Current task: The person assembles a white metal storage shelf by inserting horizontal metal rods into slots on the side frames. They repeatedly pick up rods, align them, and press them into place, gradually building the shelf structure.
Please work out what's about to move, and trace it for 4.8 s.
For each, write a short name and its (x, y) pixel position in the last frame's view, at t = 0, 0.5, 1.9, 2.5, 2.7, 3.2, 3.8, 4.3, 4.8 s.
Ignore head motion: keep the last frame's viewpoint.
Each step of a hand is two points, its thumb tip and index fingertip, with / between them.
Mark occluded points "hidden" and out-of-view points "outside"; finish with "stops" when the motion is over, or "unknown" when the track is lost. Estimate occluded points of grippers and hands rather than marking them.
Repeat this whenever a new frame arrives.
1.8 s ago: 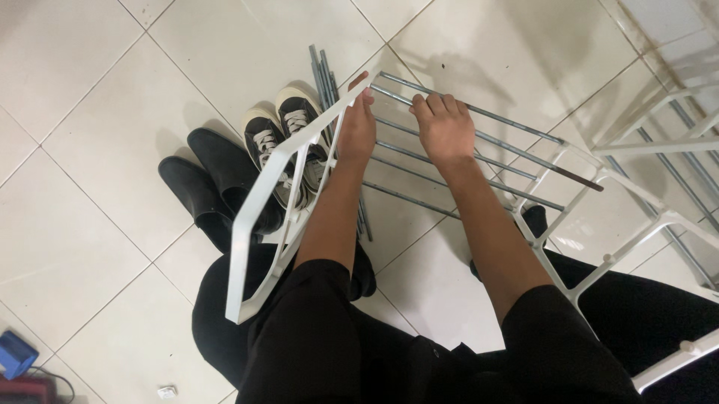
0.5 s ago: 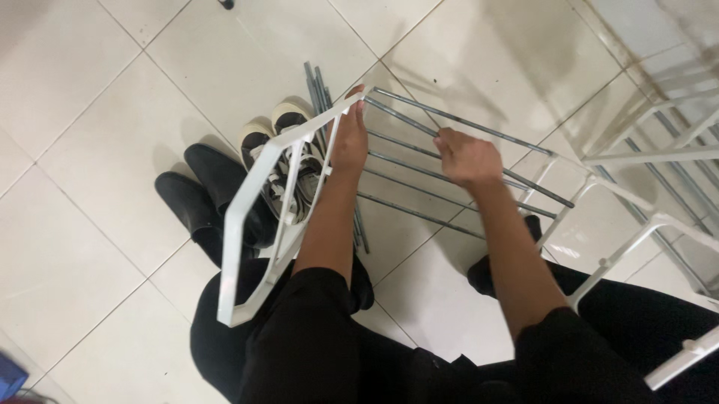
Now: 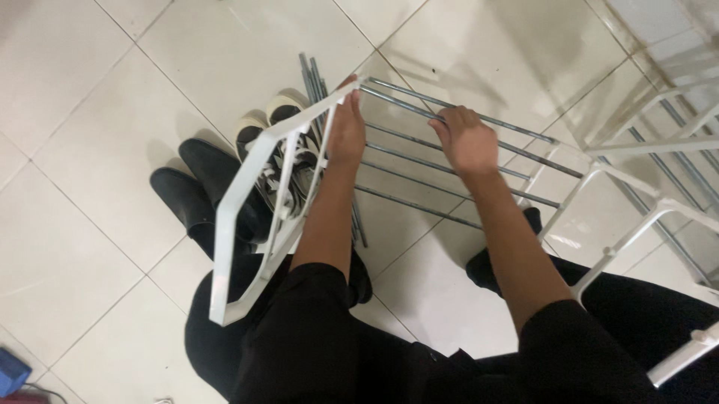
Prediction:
white shelf frame with metal rods: (410, 177) (413, 170) (415, 168) (414, 165) (415, 165) (413, 165) (414, 166) (432, 157) (439, 160)
metal rod with rusty end: (472, 131) (466, 143) (473, 136) (477, 127) (473, 130) (474, 131) (470, 126) (466, 122) (469, 114)
left hand: (350, 86)/(354, 74) (368, 90)/(363, 76) (362, 93)/(359, 80) (365, 91)/(358, 75) (365, 88)/(359, 76) (363, 87)/(358, 72) (361, 86)/(354, 74) (357, 81)/(353, 69) (364, 79)/(359, 67)
right hand: (430, 122)/(442, 121) (433, 117)/(438, 137) (417, 110)/(431, 129) (421, 102)/(434, 120) (420, 107)/(428, 122) (440, 119)/(454, 124) (450, 129)/(464, 121) (524, 139)/(527, 146) (528, 133)/(535, 135)

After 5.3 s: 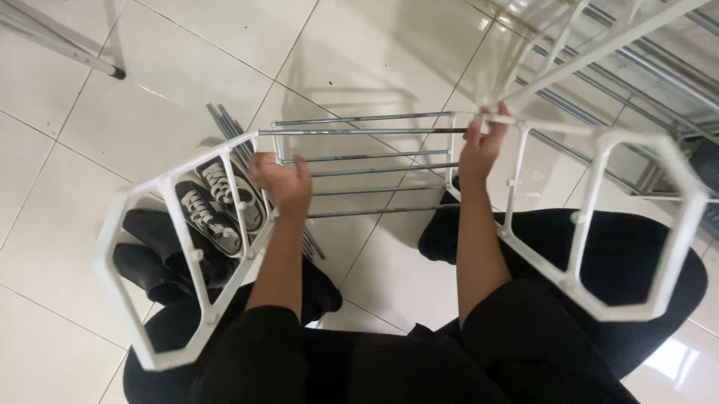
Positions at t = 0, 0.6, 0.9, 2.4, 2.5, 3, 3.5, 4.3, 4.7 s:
white shelf frame with metal rods: (380, 171) (374, 179) (374, 182) (367, 178) (376, 176) (370, 178) (375, 177) stops
left hand: (297, 156)/(275, 154) (464, 138)/(463, 130) (477, 134)/(455, 127) (408, 143)/(403, 124) (356, 154)/(340, 140) (292, 140)/(246, 142) (299, 141)/(257, 141) (314, 140)/(254, 140) (314, 137)/(255, 139)
right hand: (474, 128)/(496, 113) (484, 120)/(482, 111) (487, 118)/(483, 112) (473, 115)/(482, 117) (475, 114)/(478, 117) (465, 108)/(477, 117) (466, 109)/(475, 116) (469, 112)/(472, 115) (454, 115)/(477, 127)

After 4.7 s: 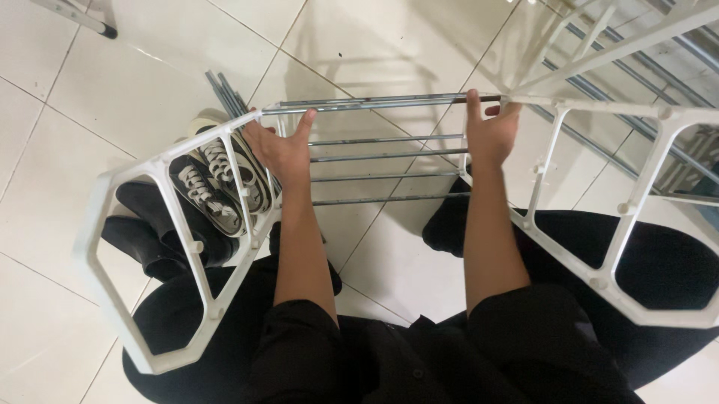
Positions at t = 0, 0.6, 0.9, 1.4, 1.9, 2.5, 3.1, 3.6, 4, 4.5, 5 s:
white shelf frame with metal rods: (380, 157) (381, 150) (390, 139) (400, 108) (393, 99) (371, 92) (381, 79) stops
metal rod with rusty end: (381, 105) (384, 96) (387, 85) (400, 54) (375, 44) stops
plain gray metal rod: hidden hidden hidden hidden hidden hidden (282, 169) (289, 178) (276, 178) (357, 147) (364, 116)
left hand: (314, 111)/(248, 110) (321, 106)/(254, 109) (326, 95)/(264, 95) (325, 71)/(276, 45) (331, 156)/(319, 146) (296, 171)/(277, 160) (300, 198)/(295, 198) (308, 192)/(302, 197) (308, 180)/(311, 187) (260, 179)/(237, 141) (249, 124)/(217, 91)
right hand: (471, 95)/(495, 109) (491, 87)/(493, 87) (501, 68)/(502, 83) (494, 61)/(521, 66) (384, 141)/(393, 117) (357, 142)/(360, 137) (351, 180)/(345, 169) (338, 200)/(340, 185) (341, 199)/(339, 189) (456, 158)/(480, 146) (466, 129)/(488, 123)

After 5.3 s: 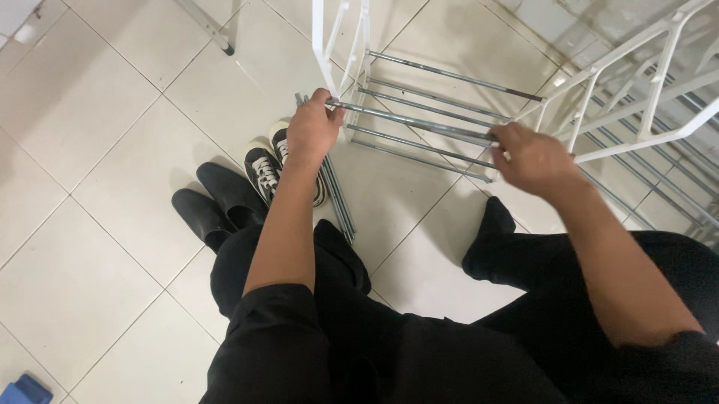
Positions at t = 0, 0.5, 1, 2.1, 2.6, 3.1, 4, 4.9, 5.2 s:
plain gray metal rod: (433, 127) (478, 138) (468, 142) (446, 150) (461, 137) (458, 144) (453, 145) (445, 154) (448, 157)
left hand: (342, 109)/(330, 101) (345, 119)/(332, 98) (343, 118)/(333, 102) (350, 123)/(335, 125) (346, 121)/(337, 123) (342, 122)/(334, 125) (338, 124)/(330, 127) (332, 121)/(326, 122) (331, 124)/(326, 120)
right hand: (492, 150)/(493, 133) (490, 147)/(491, 137) (476, 148)/(472, 136) (378, 131)/(371, 118) (369, 128)/(375, 122) (361, 128)/(371, 125) (375, 134)/(382, 119) (366, 136)/(379, 130) (387, 148)/(401, 137)

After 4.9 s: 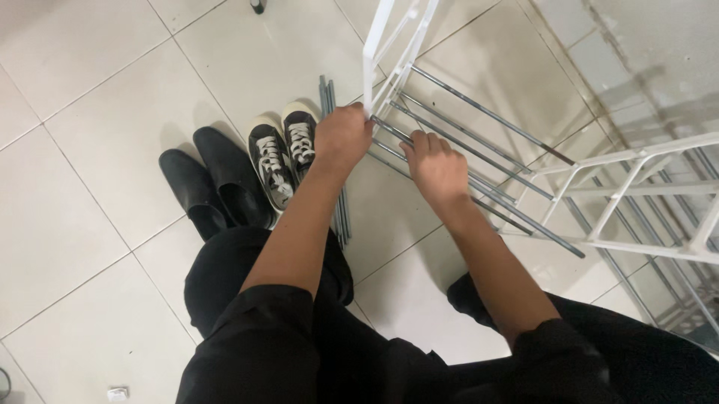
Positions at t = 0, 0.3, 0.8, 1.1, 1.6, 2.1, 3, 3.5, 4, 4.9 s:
white shelf frame with metal rods: (472, 150) (470, 150) (471, 150) (470, 150) (471, 142) (470, 144) (468, 144) (472, 137) (474, 139) (483, 140)
plain gray metal rod: (477, 186) (478, 190) (478, 188) (481, 184) (483, 175) (484, 183) (475, 180) (477, 170) (478, 167) (474, 165)
left hand: (370, 120)/(363, 119) (368, 122)/(364, 116) (370, 122)/(362, 120) (369, 120)/(354, 105) (368, 118)/(356, 109) (369, 118)/(358, 108) (365, 114)/(355, 106) (370, 110)/(356, 106) (370, 107)/(357, 105) (374, 106)/(364, 99)
right hand: (402, 145)/(417, 143) (419, 164)/(437, 157) (422, 142)/(435, 171) (433, 160)/(442, 153) (444, 159)/(453, 165) (429, 156)/(443, 160) (420, 148)/(431, 167) (428, 150)/(444, 146) (452, 149)/(463, 171) (482, 168)/(481, 179)

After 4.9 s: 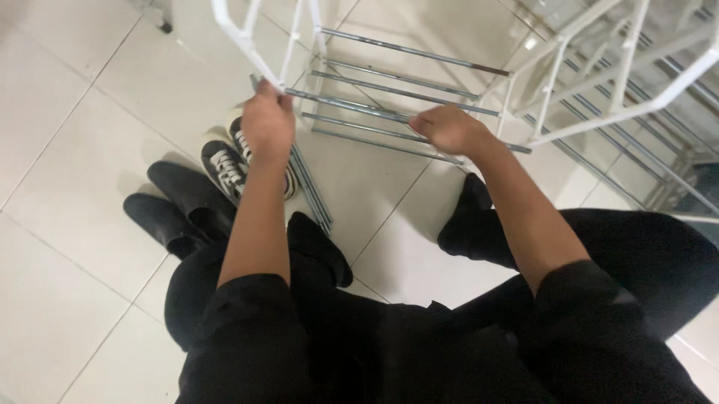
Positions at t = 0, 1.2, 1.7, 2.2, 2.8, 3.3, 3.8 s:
white shelf frame with metal rods: (407, 93) (379, 81) (385, 80) (387, 80) (383, 78) (380, 70) (395, 76)
plain gray metal rod: (407, 120) (365, 107) (368, 100) (370, 100) (365, 98) (373, 87) (404, 97)
left hand: (289, 98)/(277, 96) (454, 147)/(465, 122) (482, 129)/(455, 119) (486, 130)/(454, 125) (473, 130)/(477, 125) (455, 110)/(460, 89) (353, 117)/(321, 144)
right hand: (413, 121)/(420, 131) (490, 133)/(491, 123) (491, 136)/(494, 125) (492, 134)/(500, 119) (488, 133)/(494, 120) (504, 119)/(506, 107) (521, 98)/(534, 86)

